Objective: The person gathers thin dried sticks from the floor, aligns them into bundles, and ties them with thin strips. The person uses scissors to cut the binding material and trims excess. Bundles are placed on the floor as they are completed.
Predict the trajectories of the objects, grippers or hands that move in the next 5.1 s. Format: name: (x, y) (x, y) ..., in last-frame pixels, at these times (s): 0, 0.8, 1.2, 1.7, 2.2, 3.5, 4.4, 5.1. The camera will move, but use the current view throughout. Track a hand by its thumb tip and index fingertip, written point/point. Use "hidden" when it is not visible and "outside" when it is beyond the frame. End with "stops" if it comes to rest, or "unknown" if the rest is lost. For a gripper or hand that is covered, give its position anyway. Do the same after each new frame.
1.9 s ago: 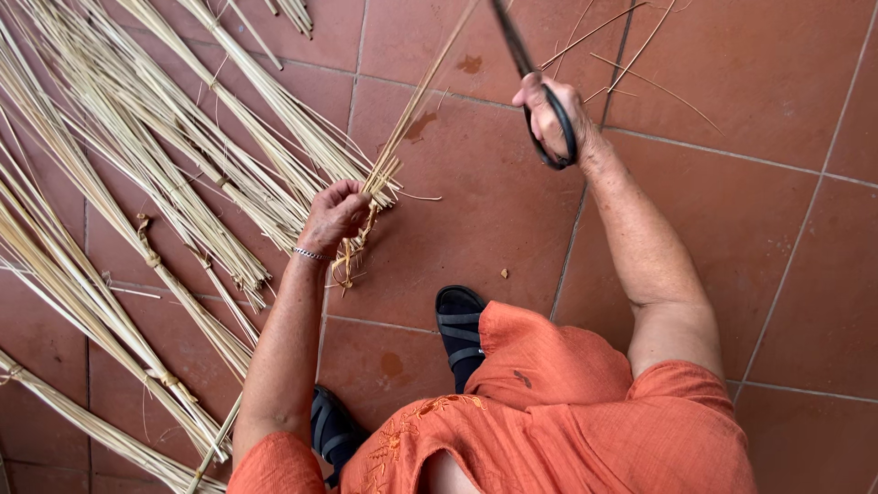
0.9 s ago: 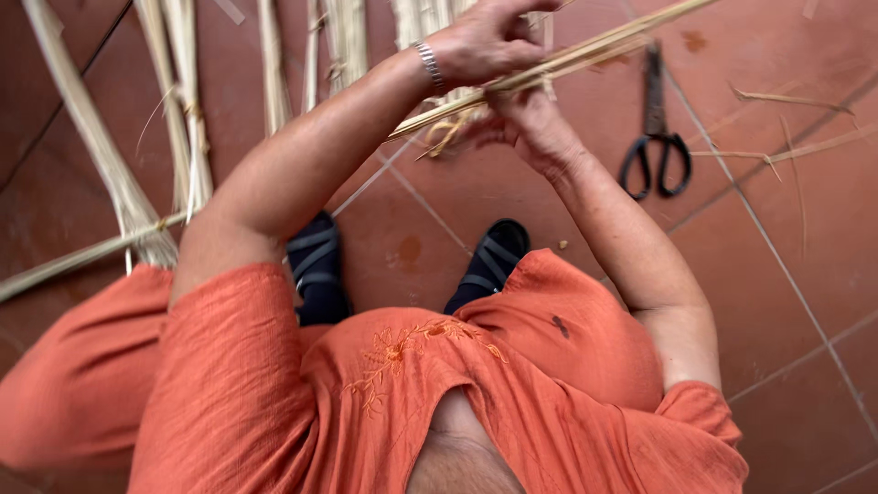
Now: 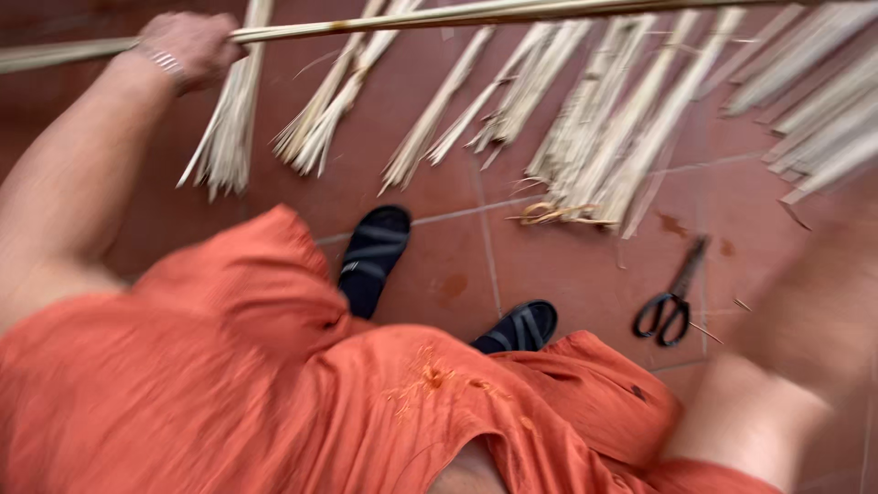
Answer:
long stick bundle with yellow band: (357, 25) outside outside outside outside outside outside outside
left hand: (238, 50)/(223, 45) outside outside (380, 109)/(373, 79) outside (406, 71)/(406, 36) (383, 90)/(381, 73) (417, 64)/(393, 61)
right hand: (812, 46)/(814, 42) (424, 3)/(420, 15) (289, 54)/(307, 28) outside outside outside (679, 24)/(679, 13) (651, 4)/outside

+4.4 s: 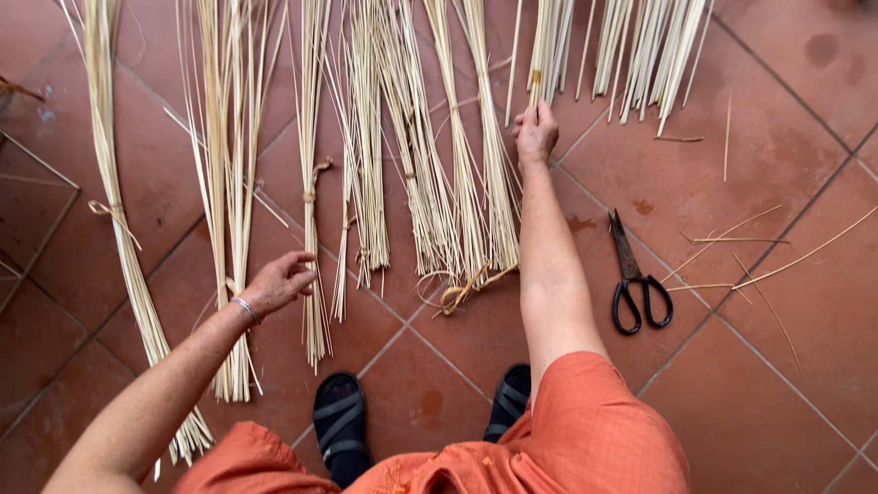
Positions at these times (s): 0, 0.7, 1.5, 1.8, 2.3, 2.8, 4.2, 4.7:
slim stick bundle with curled tie: (309, 198) (309, 198) (318, 201) (329, 209) (336, 218) (318, 198) stops
long curved stick bundle: (115, 210) (115, 210) (115, 210) (115, 210) (115, 210) (115, 210) (260, 266) (312, 259)
thin bundle of flat sticks: (217, 220) (217, 220) (217, 220) (217, 220) (257, 261) (218, 271) (62, 317) (62, 317)
thin tan binding strip: (112, 210) (112, 210) hidden hidden hidden hidden (265, 188) (310, 216)
left hand: (314, 274)/(312, 258) (333, 242)/(317, 246) (355, 228)/(362, 225) (336, 267)/(331, 263) (294, 306)/(281, 304) (262, 285)/(261, 283) (300, 373)/(295, 370) (296, 276)/(301, 270)
right hand: (530, 108)/(527, 100) (485, 119)/(484, 114) (377, 202)/(375, 203) (369, 219)/(376, 212) (380, 227)/(384, 220) (378, 242)/(384, 228) (355, 212)/(354, 205) (333, 231)/(336, 210)

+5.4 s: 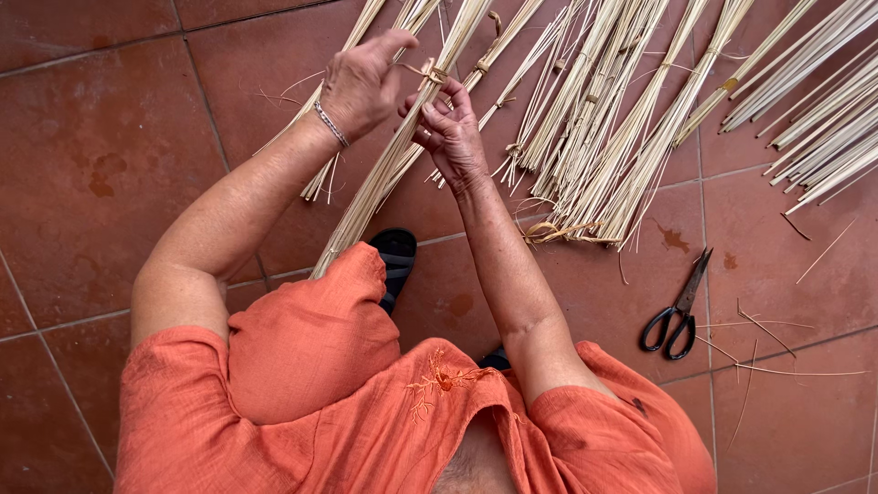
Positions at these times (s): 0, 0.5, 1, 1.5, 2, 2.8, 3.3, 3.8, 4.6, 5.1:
long curved stick bundle: (418, 110) (425, 109) (432, 108) (427, 107) (438, 101) (433, 98) (432, 98) (418, 94) (400, 85) (399, 88)
thin tan binding strip: (434, 74) (436, 82) (442, 74) (437, 71) (441, 80) (453, 75) (442, 78) (429, 86) (419, 61) hidden
left hand: (389, 64)/(406, 49) (434, 86)/(419, 90) (388, 73)/(384, 84) (422, 150)/(428, 155) (405, 142)/(406, 133) (397, 135)/(401, 145) (398, 142)/(392, 140) (388, 135)/(385, 141) (386, 126)/(394, 149) (400, 139)/(387, 133)
right hand: (425, 104)/(437, 81) (425, 103)/(435, 88) (435, 101)/(441, 86) (446, 85)/(441, 83) (444, 80)/(446, 83) (474, 89)/(479, 81) (456, 87)/(461, 86) (432, 111)/(430, 103) (429, 77)/(432, 79) (337, 189)/(334, 189)

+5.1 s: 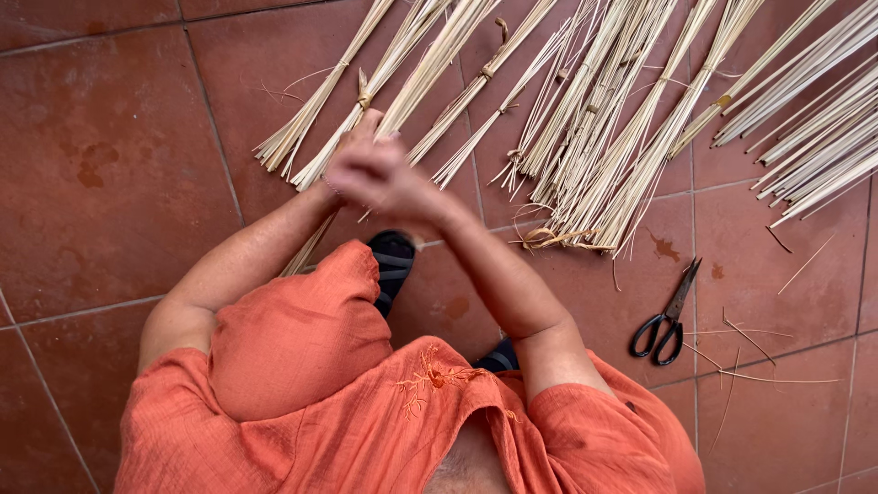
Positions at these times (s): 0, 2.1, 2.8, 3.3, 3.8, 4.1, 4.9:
long curved stick bundle: (414, 85) (129, 176) stops
thin bundle of flat sticks: (340, 66) (340, 66) (319, 53) (397, 113) (403, 147) (413, 138) (412, 143)
thin tan binding strip: hidden (525, 155) (478, 232) (460, 267) stops
left hand: (402, 138)/(388, 132) (317, 51)/(297, 48) (315, 49)/(324, 65) (392, 134)/(393, 137) (409, 183)/(405, 162) (411, 193)/(415, 163) (403, 174)/(409, 172)
right hand: (340, 185)/(336, 185) (548, 175)/(543, 184) (501, 205)/(508, 193) (442, 145)/(438, 140) (413, 147)/(417, 151) (427, 142)/(428, 143) (424, 155)/(423, 160)

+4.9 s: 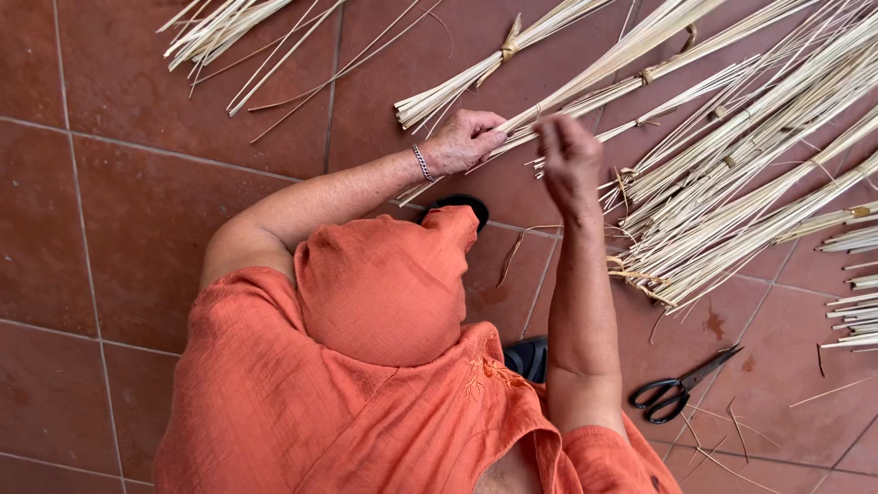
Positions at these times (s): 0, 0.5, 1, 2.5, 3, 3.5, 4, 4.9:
thin bundle of flat sticks: (540, 108) (556, 97) (541, 86) (324, 39) (310, 32) (326, 47) stops
thick bundle of flat sticks: (508, 51) (508, 51) (508, 51) (508, 51) (508, 51) (508, 51) (512, 62) (535, 97)
wide tan binding strip: (508, 48) (508, 48) (508, 48) (508, 48) (508, 48) (508, 48) (513, 62) (529, 102)
left hand: (507, 134)/(512, 135) (500, 117)/(510, 118) (490, 100)/(487, 103) (317, 44)/(317, 42) (296, 14)/(299, 11) (433, 91)/(420, 67) (467, 101)/(461, 103) (483, 132)/(479, 150)
right hand: (543, 126)/(538, 130) (576, 89)/(567, 105) (516, 132)/(532, 111) (503, 169)/(502, 165) (496, 174)/(500, 168) (495, 169)/(498, 163) (520, 139)/(515, 133) (563, 119)/(558, 129)

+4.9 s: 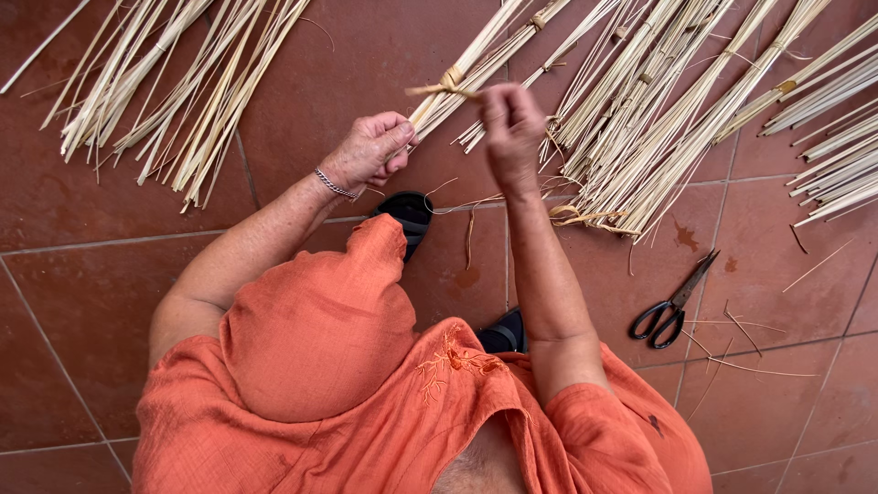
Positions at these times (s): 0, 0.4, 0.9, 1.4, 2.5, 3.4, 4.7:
wide tan binding strip: (447, 86) (461, 86) (461, 84) (455, 83) (449, 83) (458, 89) (476, 117)
left hand: (411, 128)/(413, 147) (417, 131)/(419, 152) (420, 133)/(422, 151) (418, 129)/(414, 141) (411, 125)/(411, 132) (451, 97)/(451, 94) (413, 105)/(415, 107)
right hand: (482, 95)/(481, 105) (473, 92)/(476, 98) (472, 95)/(476, 96) (468, 103)/(470, 103) (466, 95)/(467, 99) (461, 106)/(465, 108) (526, 120)/(527, 129)

